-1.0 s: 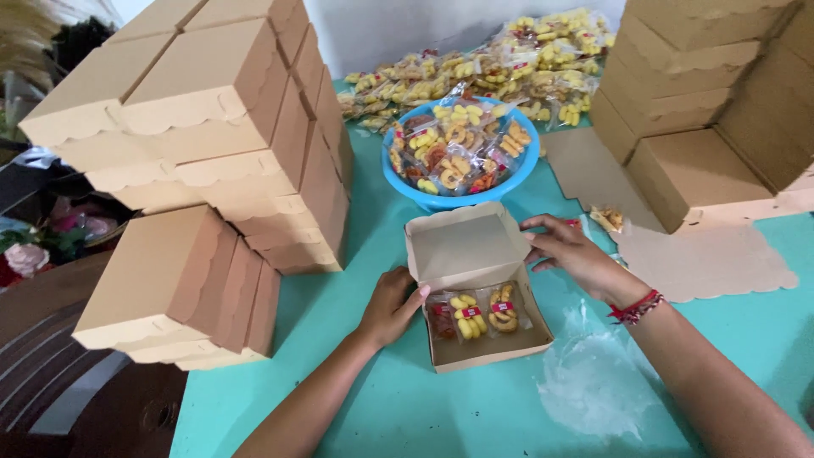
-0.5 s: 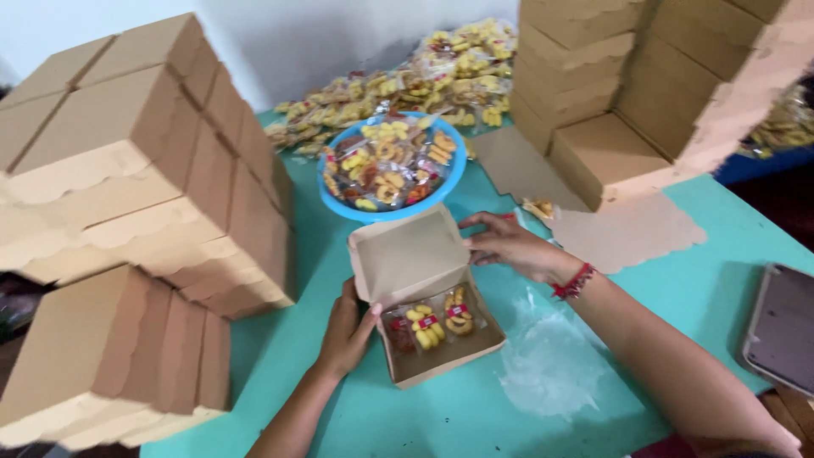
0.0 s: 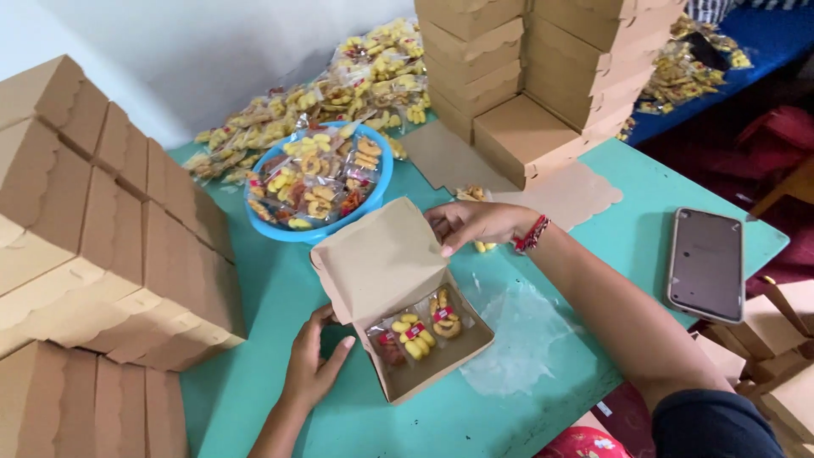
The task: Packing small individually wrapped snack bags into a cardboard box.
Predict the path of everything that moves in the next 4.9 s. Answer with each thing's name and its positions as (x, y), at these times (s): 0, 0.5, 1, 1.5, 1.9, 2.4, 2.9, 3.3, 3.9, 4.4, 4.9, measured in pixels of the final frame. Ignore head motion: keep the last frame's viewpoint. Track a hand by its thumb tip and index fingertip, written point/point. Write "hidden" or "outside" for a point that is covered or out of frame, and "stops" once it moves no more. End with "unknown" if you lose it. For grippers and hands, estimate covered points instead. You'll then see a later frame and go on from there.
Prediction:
brown cardboard snack box with hinged lid: (410, 316) (411, 312) (379, 315) (380, 306) (382, 315) (384, 312) (383, 314) (381, 314) (381, 319) stops
left hand: (348, 336)/(341, 306) (362, 344)/(353, 315) (330, 332)/(328, 307) (310, 332)/(309, 303) (295, 357)/(318, 309) (334, 373)/(322, 287) (354, 388)/(317, 283) (330, 389)/(318, 286) (335, 357)/(320, 286) (349, 367)/(321, 286) (350, 368)/(328, 290)
right hand: (443, 256)/(414, 239) (447, 255)/(418, 241) (414, 259)/(400, 241) (419, 244)/(404, 228) (414, 243)/(388, 245) (432, 292)/(384, 263) (436, 294)/(384, 264) (428, 282)/(381, 267) (430, 295)/(384, 271) stops

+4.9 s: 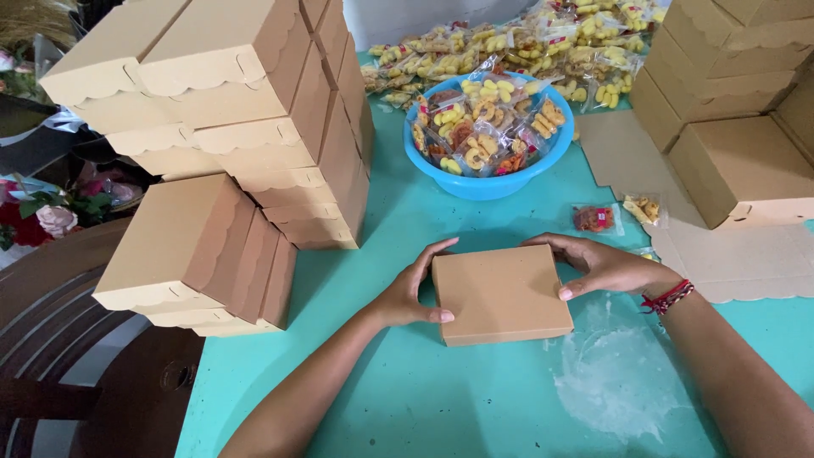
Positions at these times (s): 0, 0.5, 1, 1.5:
left hand: (454, 323)/(456, 241) (453, 324)/(461, 249) (452, 321)/(450, 237) (466, 367)/(466, 251)

